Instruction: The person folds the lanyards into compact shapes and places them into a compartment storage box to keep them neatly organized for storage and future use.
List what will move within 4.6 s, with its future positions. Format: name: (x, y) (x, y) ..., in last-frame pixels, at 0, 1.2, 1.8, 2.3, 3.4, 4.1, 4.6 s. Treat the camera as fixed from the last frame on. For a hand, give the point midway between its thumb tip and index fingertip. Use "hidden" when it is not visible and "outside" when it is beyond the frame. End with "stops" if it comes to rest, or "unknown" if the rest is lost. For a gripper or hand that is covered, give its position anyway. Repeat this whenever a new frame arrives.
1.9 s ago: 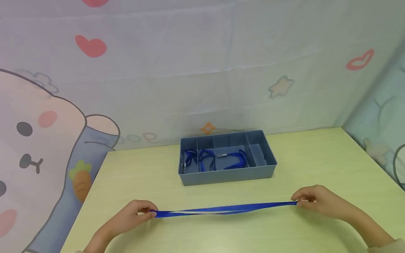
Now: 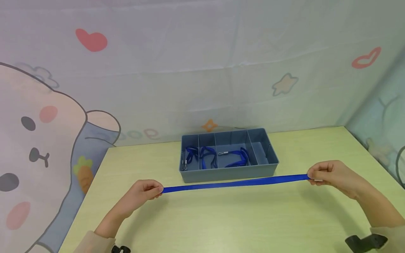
wide blue lanyard with white clip: (235, 183) (239, 186) (242, 192) (241, 193) (249, 187) (257, 194) (250, 188)
left hand: (164, 186) (184, 177) (205, 177) (223, 172) (241, 172) (244, 172) (240, 170)
right hand: (301, 173) (292, 164) (277, 165) (262, 169) (242, 169) (240, 172) (242, 169)

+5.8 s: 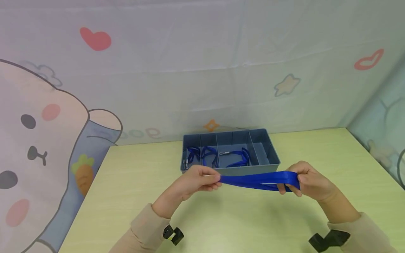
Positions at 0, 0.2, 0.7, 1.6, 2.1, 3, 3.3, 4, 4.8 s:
wide blue lanyard with white clip: (259, 180) (257, 177) (252, 172) (250, 171) (252, 172) (254, 169) (256, 168) (248, 178) (246, 178)
left hand: (218, 175) (216, 175) (212, 173) (212, 173) (212, 175) (217, 176) (216, 176) (209, 177) (210, 179)
right hand: (286, 180) (286, 174) (279, 169) (277, 168) (278, 171) (277, 157) (280, 154) (276, 177) (271, 169)

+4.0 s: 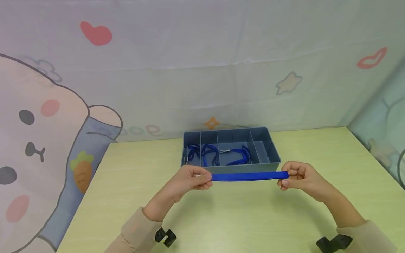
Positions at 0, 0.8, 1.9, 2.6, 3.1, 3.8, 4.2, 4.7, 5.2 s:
left hand: (210, 175) (211, 176) (214, 176) (223, 174) (235, 176) (242, 173) (241, 172) (242, 173) (237, 174)
right hand: (277, 175) (272, 167) (275, 171) (278, 168) (264, 174) (244, 174) (243, 173) (241, 176) (250, 172)

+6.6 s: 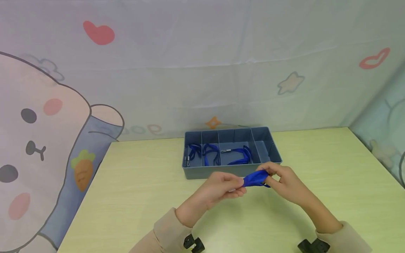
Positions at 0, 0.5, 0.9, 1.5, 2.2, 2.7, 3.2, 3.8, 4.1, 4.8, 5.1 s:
wide blue lanyard with white clip: (255, 179) (258, 180) (257, 182) (252, 185) (250, 179) (252, 177) (253, 175) (255, 172) (257, 176) (257, 186) (259, 189)
right hand: (255, 173) (256, 170) (257, 174) (261, 180) (256, 170) (255, 168) (255, 166) (260, 163) (262, 170) (255, 188) (257, 192)

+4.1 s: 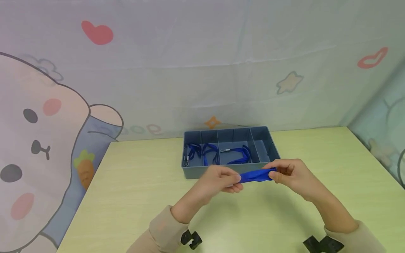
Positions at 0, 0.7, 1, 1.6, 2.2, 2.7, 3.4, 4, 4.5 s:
wide blue lanyard with white clip: (256, 176) (256, 185) (257, 188) (256, 186) (261, 186) (258, 181) (252, 181) (249, 180) (250, 176)
left hand: (238, 177) (244, 183) (243, 186) (238, 183) (239, 188) (240, 185) (232, 182) (232, 181) (236, 180)
right hand: (261, 170) (254, 188) (256, 191) (264, 188) (268, 186) (261, 169) (260, 177) (259, 175) (253, 170)

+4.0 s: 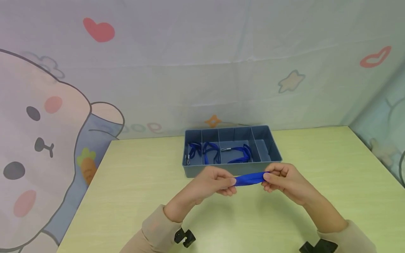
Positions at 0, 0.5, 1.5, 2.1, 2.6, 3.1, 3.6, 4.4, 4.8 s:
left hand: (233, 180) (236, 179) (240, 175) (237, 176) (241, 176) (243, 175) (246, 174) (247, 174) (243, 177)
right hand: (260, 174) (254, 169) (257, 168) (248, 175) (253, 170) (248, 173) (245, 175) (248, 175) (254, 174)

